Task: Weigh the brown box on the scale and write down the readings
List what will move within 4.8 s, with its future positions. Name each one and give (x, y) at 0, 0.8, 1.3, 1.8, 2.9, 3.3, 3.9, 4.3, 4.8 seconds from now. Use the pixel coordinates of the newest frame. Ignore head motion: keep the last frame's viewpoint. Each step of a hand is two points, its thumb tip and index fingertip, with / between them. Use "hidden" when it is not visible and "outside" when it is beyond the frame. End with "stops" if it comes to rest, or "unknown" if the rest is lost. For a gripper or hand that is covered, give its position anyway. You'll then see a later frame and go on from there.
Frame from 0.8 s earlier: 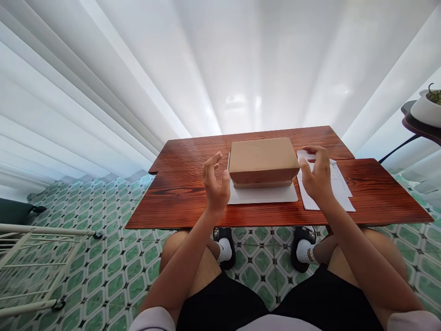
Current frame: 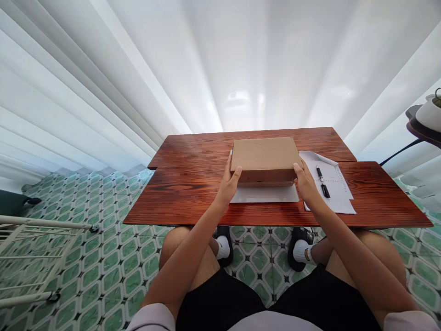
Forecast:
brown cardboard box: (266, 160) (266, 160) (257, 159) (226, 157) (185, 173) (237, 164) stops
black and silver pen: (322, 183) (322, 183) (322, 183) (322, 183) (322, 183) (322, 183) (322, 183) (322, 182) (316, 173)
left hand: (239, 166)/(233, 153) (237, 165)/(231, 151) (224, 167)/(221, 153) (188, 170)/(186, 156) (152, 181)/(152, 175) (146, 182)/(124, 165) (232, 179)/(240, 171) (323, 221)/(329, 221) (337, 226)/(337, 225)
right hand: (295, 163)/(292, 153) (294, 163)/(290, 153) (282, 163)/(280, 153) (249, 158)/(247, 147) (205, 167)/(206, 157) (217, 167)/(221, 158) (314, 166)/(317, 168) (317, 175)/(320, 174) (321, 170)/(314, 169)

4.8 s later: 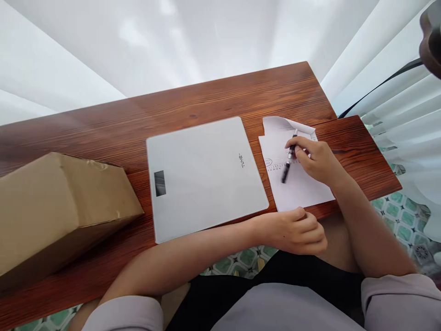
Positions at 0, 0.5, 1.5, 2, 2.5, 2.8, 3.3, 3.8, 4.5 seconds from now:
black and silver pen: (290, 156) (318, 156) (322, 162) (321, 163) (324, 161) (322, 161) (327, 159) (309, 156) (296, 164)
left hand: (318, 237)/(318, 232) (311, 227)/(312, 221) (309, 224)/(309, 221) stops
right hand: (296, 150)/(286, 149) (289, 152)/(289, 154) (286, 157)/(294, 167) (285, 159)/(294, 168) (287, 157)/(296, 167) (288, 158)/(297, 167) (290, 155)/(298, 166) (305, 142)/(294, 141) (293, 151)/(281, 151)

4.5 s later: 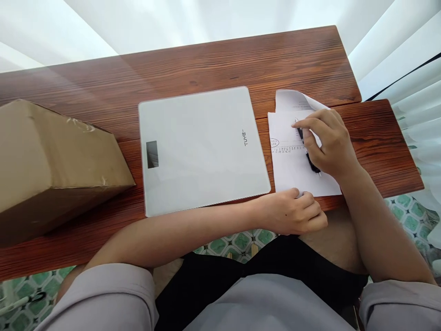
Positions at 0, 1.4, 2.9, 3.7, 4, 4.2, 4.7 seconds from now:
brown cardboard box: (55, 165) (55, 165) (0, 165) (129, 110) (175, 116) (185, 120) (182, 128)
right hand: (307, 130)/(291, 130) outside outside/(42, 122) (194, 126)/(192, 75) (247, 130)/(239, 88) (260, 136)/(249, 94) (257, 140)/(242, 109)

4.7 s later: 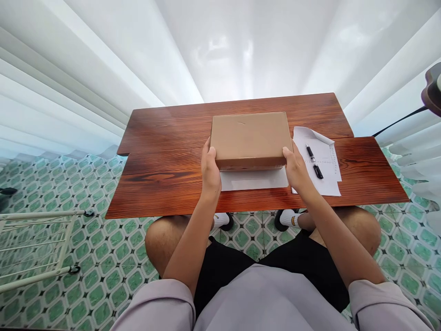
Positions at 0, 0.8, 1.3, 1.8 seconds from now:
brown cardboard box: (251, 140) (249, 141) (245, 143) (226, 146)
left hand: (212, 148)/(216, 137) (212, 148)/(216, 138) (197, 148)/(201, 138) (201, 193)/(209, 187)
right hand: (285, 147)/(277, 134) (284, 145)/(276, 135) (285, 145)/(276, 135) (297, 150)/(300, 128)

